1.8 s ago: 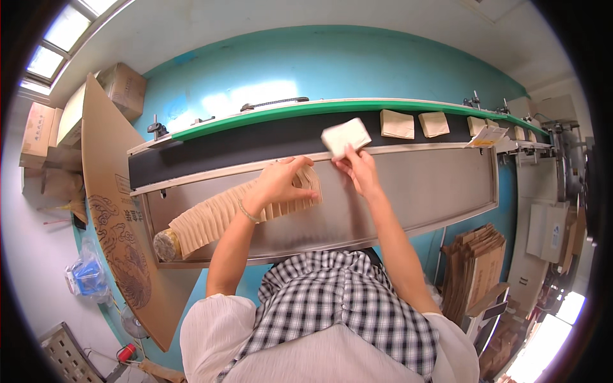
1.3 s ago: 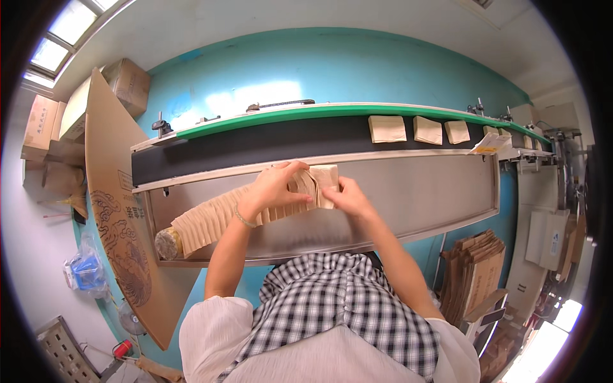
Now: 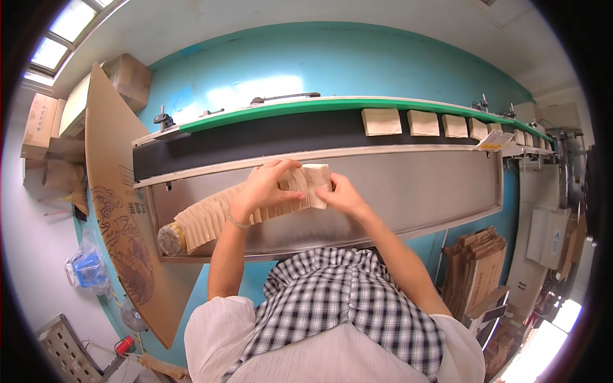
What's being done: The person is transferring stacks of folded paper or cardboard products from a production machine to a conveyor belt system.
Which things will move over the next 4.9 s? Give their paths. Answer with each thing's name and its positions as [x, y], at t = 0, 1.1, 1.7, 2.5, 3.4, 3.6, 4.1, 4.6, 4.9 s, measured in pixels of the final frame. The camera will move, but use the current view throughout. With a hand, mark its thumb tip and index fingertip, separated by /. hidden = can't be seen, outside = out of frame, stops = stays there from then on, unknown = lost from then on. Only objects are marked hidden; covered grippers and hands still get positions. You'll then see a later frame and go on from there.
long row of folded brown paper: [238, 204] [235, 202] [240, 207] [231, 206] [229, 207] [225, 208] stops
small folded paper stack: [318, 184] [455, 122] [455, 122] [455, 122] hidden hidden hidden hidden hidden
small folded paper stack: hidden [309, 181] [446, 137] [446, 137] [446, 137] [446, 137] [446, 137] [446, 137] hidden
small folded paper stack: hidden hidden hidden [320, 138] [392, 128] stops
small folded paper stack: hidden hidden hidden hidden hidden [245, 210] [393, 143] stops
small folded paper stack: hidden hidden hidden hidden hidden hidden hidden [258, 198] [361, 146]
left hand: [303, 198]/[298, 165] [296, 197]/[287, 166] [293, 198]/[283, 168] [288, 202]/[278, 168] [279, 204]/[270, 167] [274, 205]/[266, 169] [274, 207]/[264, 170] [270, 209]/[258, 174] [270, 209]/[258, 175]
right hand: [316, 181]/[318, 178] [312, 173]/[312, 173] [413, 134]/[417, 135] [325, 146]/[322, 148] [282, 174]/[289, 170] [276, 184]/[280, 179] [284, 174]/[287, 175] [283, 182]/[286, 183] [274, 179]/[279, 177]

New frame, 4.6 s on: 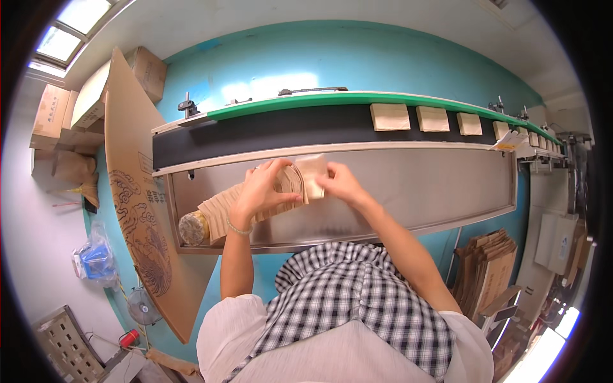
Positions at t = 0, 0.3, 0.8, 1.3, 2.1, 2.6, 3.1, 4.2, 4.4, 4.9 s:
long row of folded brown paper: [249, 198] [248, 197] [246, 199] [245, 201] [250, 204] [288, 186] [298, 182] [304, 182] [305, 182] [314, 183]
small folded paper stack: [312, 177] [412, 130] [412, 130] [412, 130] [412, 130] [412, 130] hidden hidden hidden hidden
small folded paper stack: hidden [304, 179] [299, 183] [337, 119] [337, 119] [337, 119] hidden hidden hidden hidden
small folded paper stack: hidden hidden hidden [303, 173] [334, 121] [334, 121] [334, 121] hidden hidden hidden
small folded paper stack: hidden hidden hidden hidden hidden hidden hidden [367, 187] [380, 158] [493, 140]
left hand: [299, 200]/[287, 165] [298, 200]/[287, 165] [294, 203]/[285, 167] [294, 197]/[282, 169] [219, 231]/[211, 239] [279, 189]/[240, 178] [333, 191]/[287, 156] unknown
right hand: [311, 174]/[312, 176] [302, 170]/[306, 169] [293, 177]/[293, 176] [315, 159]/[313, 166] [278, 189]/[286, 165] [324, 165]/[321, 166] [336, 178]/[339, 172] [349, 174]/[344, 173] [367, 154]/[363, 153] [352, 179]/[351, 177]

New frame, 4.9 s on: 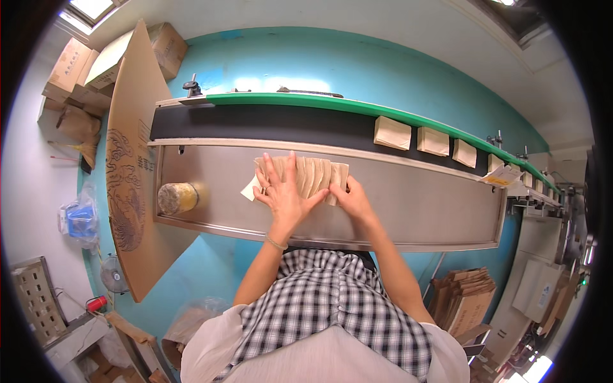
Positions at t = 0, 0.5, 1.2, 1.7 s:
small folded paper stack: [338, 180] [452, 151] stops
small folded paper stack: hidden [338, 174] [390, 134] [390, 134]
left hand: [324, 190]/[292, 154] [324, 187]/[285, 152] [257, 166]/[259, 163] [298, 180]/[269, 168]
right hand: [333, 183]/[333, 182] [333, 172]/[333, 169] [330, 170]/[331, 168] [329, 175]/[328, 176]

